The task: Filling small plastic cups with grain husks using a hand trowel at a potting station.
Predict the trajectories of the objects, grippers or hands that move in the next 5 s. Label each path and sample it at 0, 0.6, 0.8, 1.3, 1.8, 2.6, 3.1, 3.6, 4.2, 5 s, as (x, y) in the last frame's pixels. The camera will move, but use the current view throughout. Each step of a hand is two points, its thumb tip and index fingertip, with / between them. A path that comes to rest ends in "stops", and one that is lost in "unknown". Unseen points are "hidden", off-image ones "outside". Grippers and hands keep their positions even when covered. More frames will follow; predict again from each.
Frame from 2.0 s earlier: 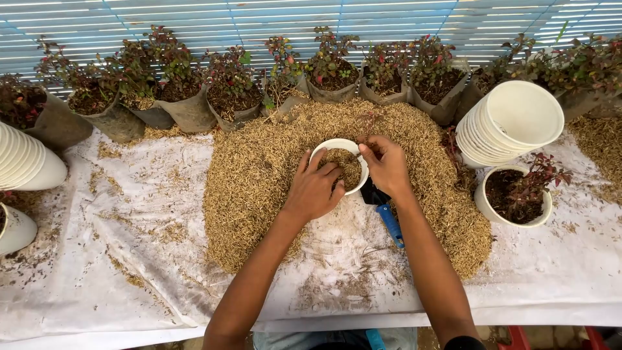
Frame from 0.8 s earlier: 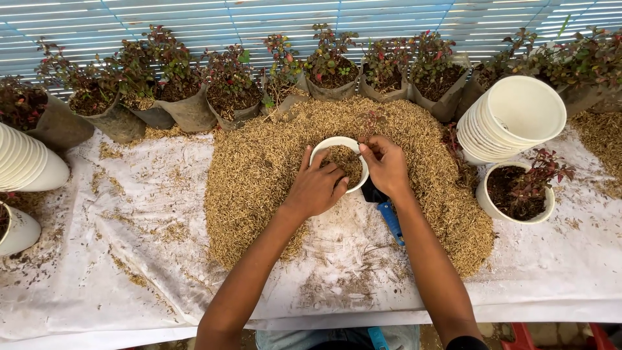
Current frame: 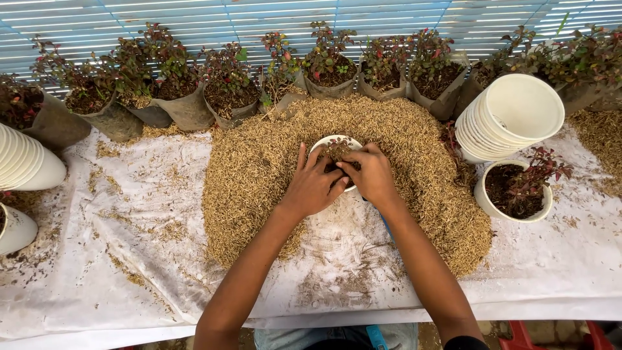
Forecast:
black hand trowel with blue handle: (384, 220) (384, 220) (384, 220) (384, 220) (384, 220) (384, 220) (384, 220) (384, 220) (384, 220) (381, 200)
left hand: (347, 182)/(342, 178) (345, 182)/(340, 177) (346, 181)/(341, 177) (339, 191)/(334, 185) (350, 201)/(343, 182) (352, 200)/(341, 181) (350, 197)/(340, 181) (337, 165)/(329, 158) (338, 160)/(332, 158) (338, 160)/(334, 158)
right hand: (345, 167)/(345, 160) (342, 166)/(344, 161) (342, 167)/(343, 161) (345, 165)/(342, 160) (343, 165)/(340, 158) (343, 167)/(341, 160) (342, 165)/(340, 160) (344, 167)/(341, 161) (361, 162)/(360, 151) (385, 213)/(395, 210)

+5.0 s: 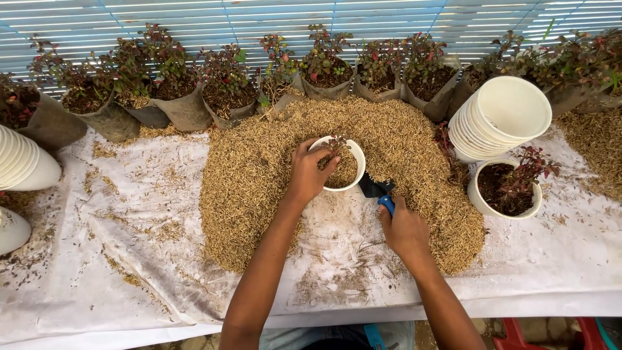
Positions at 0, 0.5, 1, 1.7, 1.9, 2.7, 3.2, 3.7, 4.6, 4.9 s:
black hand trowel with blue handle: (381, 194) (403, 187) (379, 149) (373, 157) (379, 162) (374, 159) (379, 156) (418, 171) (388, 194) (407, 191)
right hand: (382, 211)/(391, 209) (413, 210)/(419, 199) (401, 171)/(404, 157) (397, 164)/(401, 159) (402, 166)/(406, 161) (397, 166)/(399, 162) (405, 164)/(409, 160) (443, 184)/(441, 180) (392, 211)/(393, 201) (414, 212)/(415, 200)

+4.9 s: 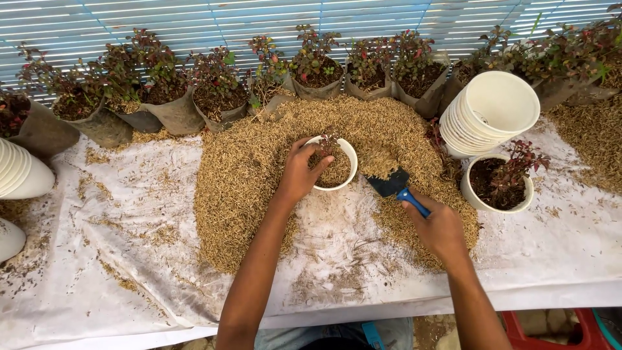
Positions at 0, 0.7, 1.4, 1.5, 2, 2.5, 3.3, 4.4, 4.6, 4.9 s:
black hand trowel with blue handle: (398, 188) (378, 154) (370, 160) (372, 159) (368, 163) (370, 161) (388, 175) (376, 192) (386, 192) (398, 174)
left hand: (331, 160)/(323, 155) (330, 159)/(323, 154) (332, 160)/(328, 156) (331, 161)/(328, 156) (334, 163)/(328, 160) (333, 163)/(325, 159) (333, 164)/(325, 159) (328, 177)/(325, 161) (327, 176)/(324, 156) (342, 194)/(319, 144)
right hand: (408, 209)/(408, 197) (394, 174)/(391, 157) (398, 172)/(389, 159) (401, 168)/(394, 156) (395, 170)/(392, 165) (399, 170)/(398, 166) (412, 191)/(408, 181) (383, 209)/(386, 201) (396, 210)/(397, 201) (413, 196)/(414, 182)

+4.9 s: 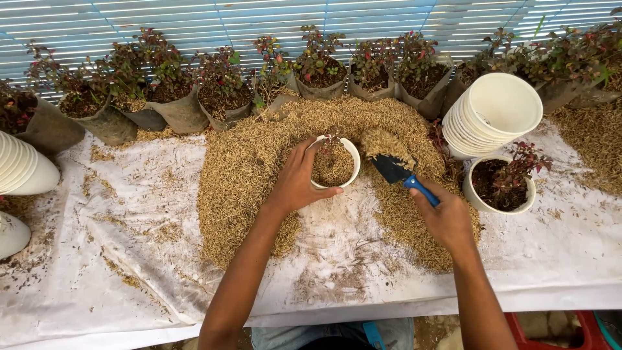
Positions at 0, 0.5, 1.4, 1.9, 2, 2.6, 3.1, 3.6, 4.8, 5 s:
black hand trowel with blue handle: (400, 174) (378, 144) (377, 161) (375, 163) (376, 162) (377, 180) (382, 173) (380, 171) (389, 210) (383, 197)
left hand: (345, 193)/(322, 144) (342, 194)/(325, 143) (341, 191)/(327, 153) (342, 191)/(327, 158) (341, 191)/(328, 155) (339, 192)/(327, 157) (339, 194)/(327, 157) (340, 193)/(330, 164) (332, 192)/(324, 172) (331, 192)/(325, 173)
right hand: (415, 195)/(416, 182) (402, 169)/(398, 153) (404, 178)/(398, 166) (403, 179)/(396, 166) (404, 179)/(397, 166) (402, 191)/(399, 185) (408, 186)/(406, 178) (407, 186)/(404, 178) (402, 232)/(400, 222) (392, 215)/(393, 205)

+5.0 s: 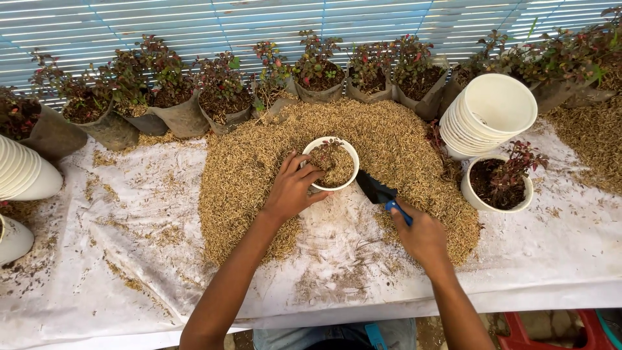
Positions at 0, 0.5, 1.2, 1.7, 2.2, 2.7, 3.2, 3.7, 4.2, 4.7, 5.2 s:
black hand trowel with blue handle: (383, 197) (385, 188) (361, 197) (369, 189) (360, 194) (398, 205) (377, 192) (380, 187) (390, 168) (393, 197) (377, 182)
left hand: (331, 193)/(325, 175) (334, 197)/(325, 177) (299, 162)/(303, 158) (308, 173)/(313, 165) (315, 175)/(321, 164) (327, 190)/(324, 172) (335, 196)/(331, 177) (336, 202)/(333, 177) (330, 191)/(324, 166) (355, 186)/(324, 141) (348, 191)/(326, 141)
right hand: (392, 215)/(392, 205) (394, 207)/(394, 197) (387, 219)/(378, 210) (402, 207)/(396, 202) (390, 208)/(388, 202) (425, 225)/(420, 217) (385, 209)/(386, 202) (380, 205)/(386, 196) (402, 191)/(406, 177) (405, 223)/(403, 210) (384, 197)/(382, 182)

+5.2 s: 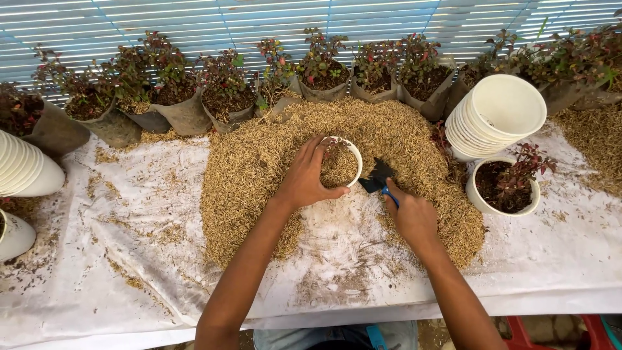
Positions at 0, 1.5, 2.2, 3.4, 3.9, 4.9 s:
black hand trowel with blue handle: (380, 183) (371, 163) (373, 167) (381, 183) (377, 189) (377, 188)
left hand: (351, 193)/(329, 141) (349, 197)/(327, 137) (355, 194)/(326, 139) (357, 195)/(330, 144) (356, 195)/(334, 159) (320, 191)/(321, 187)
right hand: (387, 198)/(386, 184) (390, 187)/(386, 172) (396, 194)/(390, 182) (406, 206)/(401, 194) (403, 212)/(401, 202) (386, 206)/(384, 198)

